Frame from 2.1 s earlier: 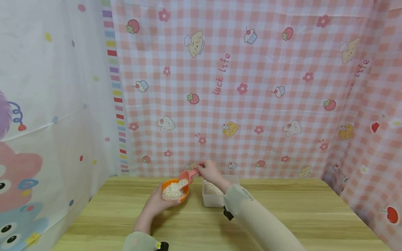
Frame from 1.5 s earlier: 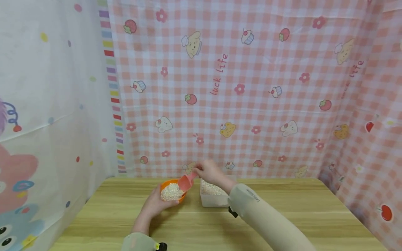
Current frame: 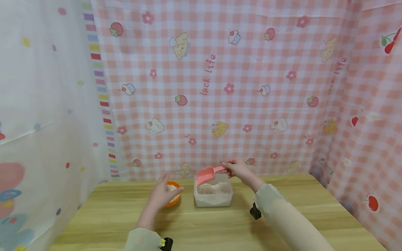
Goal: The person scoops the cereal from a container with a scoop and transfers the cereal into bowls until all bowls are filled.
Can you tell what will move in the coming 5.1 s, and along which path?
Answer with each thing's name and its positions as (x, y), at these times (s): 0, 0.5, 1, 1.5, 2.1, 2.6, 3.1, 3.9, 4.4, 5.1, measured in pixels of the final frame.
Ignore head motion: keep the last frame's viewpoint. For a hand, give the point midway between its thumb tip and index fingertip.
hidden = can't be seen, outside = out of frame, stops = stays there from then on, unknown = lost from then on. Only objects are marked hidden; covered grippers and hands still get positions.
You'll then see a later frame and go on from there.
pink plastic scoop: (209, 174) (218, 181) (217, 184) (212, 183) (211, 186) (209, 183) (212, 180) (216, 170) (214, 169) (201, 172)
left hand: (177, 177) (200, 183) (200, 186) (199, 185) (200, 185) (199, 185) (199, 185) (199, 185) (193, 180) (167, 185)
right hand: (220, 163) (228, 170) (226, 173) (220, 173) (219, 177) (218, 174) (223, 173) (228, 163) (225, 162) (212, 164)

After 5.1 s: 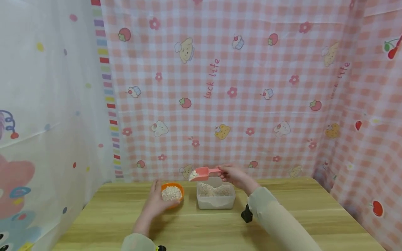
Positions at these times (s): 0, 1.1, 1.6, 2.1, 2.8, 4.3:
pink plastic scoop: (203, 174) (183, 181) (173, 188) (171, 190) (185, 183) (226, 179)
left hand: (170, 186) (166, 192) (167, 192) (167, 192) (167, 192) (203, 180)
right hand: (215, 166) (194, 172) (184, 177) (180, 179) (192, 172) (233, 166)

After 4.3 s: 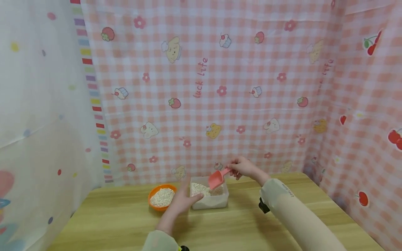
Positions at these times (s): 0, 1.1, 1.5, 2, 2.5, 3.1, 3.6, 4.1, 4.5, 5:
pink plastic scoop: (218, 178) (217, 186) (214, 187) (208, 187) (211, 186) stops
right hand: (225, 165) (221, 175) (220, 177) (213, 178) (220, 176) (223, 178) stops

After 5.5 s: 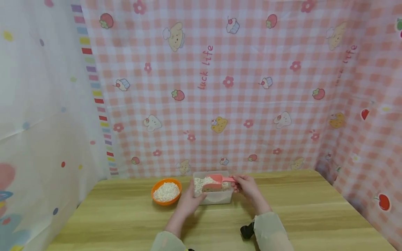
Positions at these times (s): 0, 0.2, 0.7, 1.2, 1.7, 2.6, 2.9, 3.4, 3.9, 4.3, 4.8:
pink plastic scoop: (217, 181) (217, 181) (217, 182) (218, 181) (218, 178) (217, 170) (215, 166) (206, 164) (196, 163) (188, 165) (181, 170)
left hand: (198, 183) (197, 183) (195, 178) (172, 174) (164, 184) (162, 188) stops
right hand: (229, 175) (229, 175) (229, 174) (229, 175) (229, 173) (228, 165) (226, 161) (219, 157) (209, 156) (202, 157) (194, 161)

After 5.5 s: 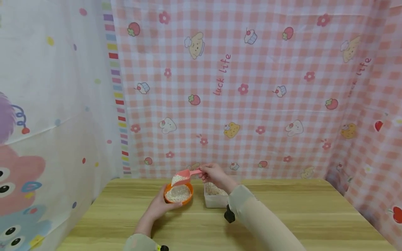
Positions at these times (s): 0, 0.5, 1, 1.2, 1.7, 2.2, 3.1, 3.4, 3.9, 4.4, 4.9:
pink plastic scoop: (185, 176) (182, 179) (179, 184) (179, 184) (183, 180) (191, 179) (221, 171) (232, 173) (236, 177) (234, 180) (231, 184)
right hand: (197, 166) (193, 169) (186, 171) (184, 171) (188, 167) (196, 166) (228, 159) (240, 162) (240, 165) (236, 169) (236, 174)

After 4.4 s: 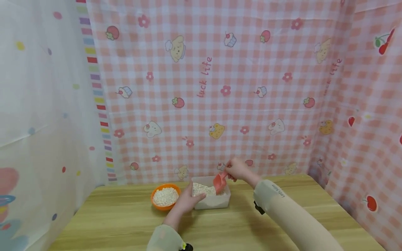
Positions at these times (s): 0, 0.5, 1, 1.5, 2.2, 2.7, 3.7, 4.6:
pink plastic scoop: (220, 181) (218, 185) (211, 186) (208, 186) (216, 181) (217, 182) (210, 174) (193, 174)
left hand: (197, 184) (197, 184) (198, 184) (198, 184) (197, 184) (197, 184) (187, 172) (165, 184)
right hand: (222, 170) (223, 174) (216, 176) (215, 177) (227, 174) (227, 175) (221, 167) (204, 166)

